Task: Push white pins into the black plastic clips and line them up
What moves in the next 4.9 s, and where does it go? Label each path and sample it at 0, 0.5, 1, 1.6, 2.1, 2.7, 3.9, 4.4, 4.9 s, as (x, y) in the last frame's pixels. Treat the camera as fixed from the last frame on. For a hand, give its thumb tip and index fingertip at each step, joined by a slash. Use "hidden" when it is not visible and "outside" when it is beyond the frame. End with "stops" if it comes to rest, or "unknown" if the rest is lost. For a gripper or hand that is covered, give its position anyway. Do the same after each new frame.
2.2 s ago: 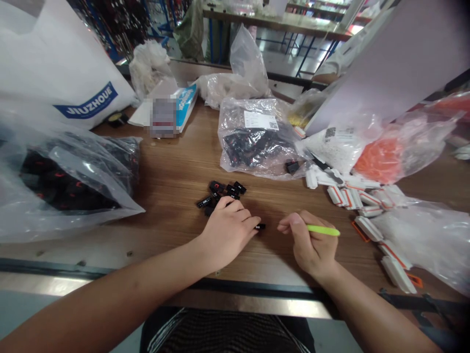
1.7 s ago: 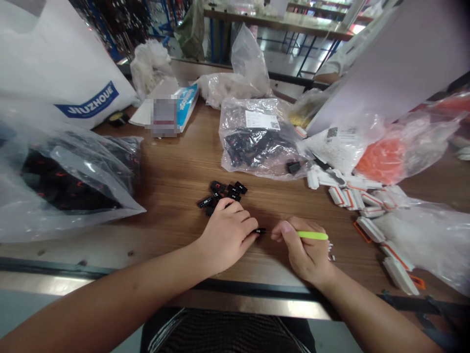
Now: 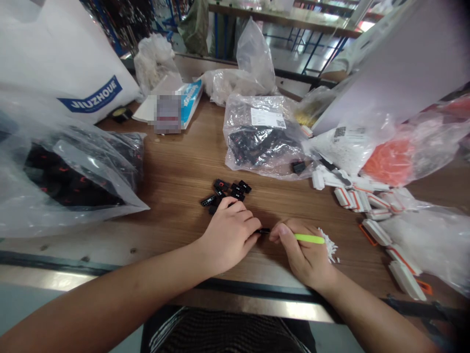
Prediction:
green-handled awl: (305, 238) (320, 216) (318, 215) (336, 196) (335, 193) (335, 193) (335, 195) (334, 195) (340, 195)
black plastic clip: (263, 231) (245, 219) hidden hidden hidden hidden hidden hidden hidden
handful of black clips: (226, 191) (236, 198) (242, 203) (232, 195) (196, 185) (80, 163) hidden hidden hidden
handful of black clips: hidden hidden hidden (216, 237) (216, 237) (216, 237) (224, 231) (62, 171) hidden
left hand: (262, 232)/(258, 233) (247, 224)/(248, 214) (252, 211)/(255, 192) (239, 198)/(242, 195) (206, 185)/(208, 180) (96, 164)/(101, 145) (230, 231)/(235, 223) (93, 171)/(88, 163) (226, 208)/(225, 177)
right hand: (280, 230)/(273, 242) (295, 208)/(288, 217) (296, 208)/(287, 218) (318, 190)/(308, 199) (314, 187)/(306, 199) (313, 187)/(305, 199) (314, 188)/(305, 202) (313, 188)/(303, 201) (319, 187)/(307, 199)

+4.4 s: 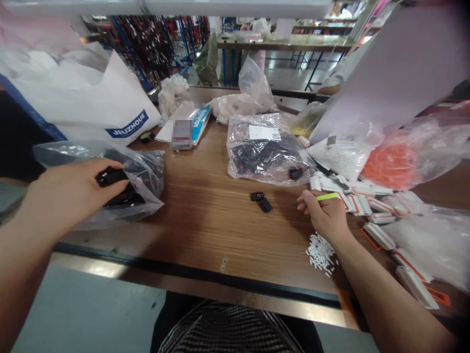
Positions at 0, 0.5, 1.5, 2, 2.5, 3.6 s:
pair of black clips: (261, 201) (261, 201) (99, 188) hidden hidden hidden
left hand: (129, 178)/(126, 173) (221, 202)/(221, 180) (117, 184)/(115, 191) unknown

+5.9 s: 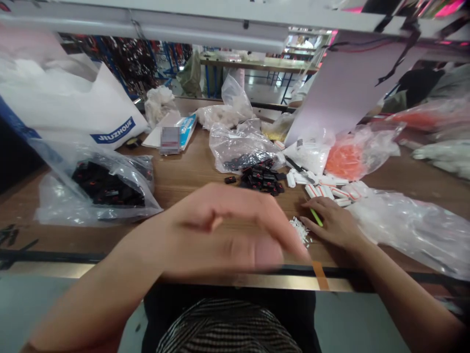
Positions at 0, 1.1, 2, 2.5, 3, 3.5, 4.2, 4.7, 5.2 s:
green-handled awl: (315, 216) (295, 208) stops
black plastic clip: hidden (235, 214) (240, 222) (235, 223) (239, 228) (237, 231) (236, 231) (241, 230) (241, 230)
left hand: (249, 217)/(257, 213) (232, 225)/(235, 224) (240, 218)/(244, 222) (237, 230)/(242, 220) (236, 231)/(239, 229) stops
right hand: (303, 217)/(302, 208) (320, 208)/(317, 211) (296, 217)/(294, 219) (298, 218)/(296, 222) (300, 218)/(301, 224) (246, 229)/(246, 232) (243, 235)/(238, 236) (295, 214)/(294, 217) (295, 216)/(295, 221)

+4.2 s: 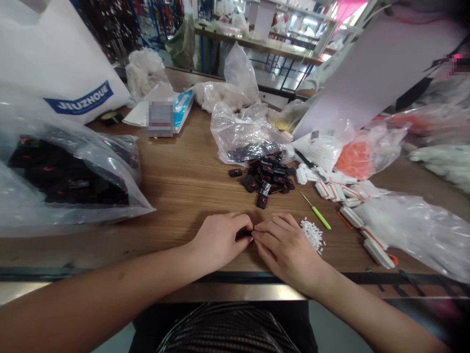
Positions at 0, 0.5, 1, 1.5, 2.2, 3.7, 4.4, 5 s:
black plastic clip: (245, 233) (250, 233) (250, 233) (249, 232) (249, 233) (244, 233) (244, 232) (239, 214)
left hand: (246, 237)/(249, 234) (247, 237)/(248, 233) (246, 236)/(248, 234) (246, 236)/(248, 234) (247, 236)/(248, 234) (249, 238)/(248, 233) (245, 236)/(248, 234) (236, 217)/(237, 215)
right hand: (257, 241)/(249, 241) (309, 215)/(307, 218) (310, 218)/(309, 223) (312, 216)/(313, 222) (313, 216)/(317, 224) (259, 234)/(255, 237) (256, 242)/(250, 237) (263, 207)/(261, 201)

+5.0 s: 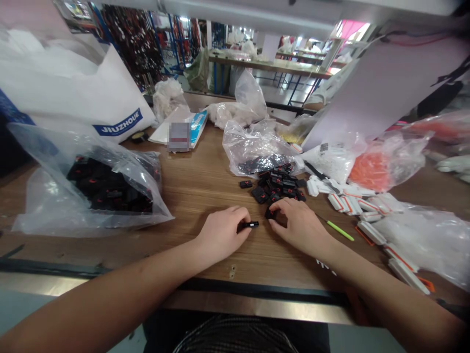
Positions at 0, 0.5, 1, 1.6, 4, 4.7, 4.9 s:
black plastic clip: (271, 213) (269, 241) (271, 252) (266, 253) stops
left hand: (247, 228)/(247, 226) (247, 229)/(256, 223) (264, 266)/(268, 261) (264, 261)/(264, 256) (262, 261)/(264, 257) (259, 259)/(265, 254) (260, 257)/(264, 255)
right hand: (273, 219)/(271, 212) (265, 244)/(270, 242) (271, 254)/(274, 261) (269, 253)/(269, 263) (337, 239)/(339, 245) unknown

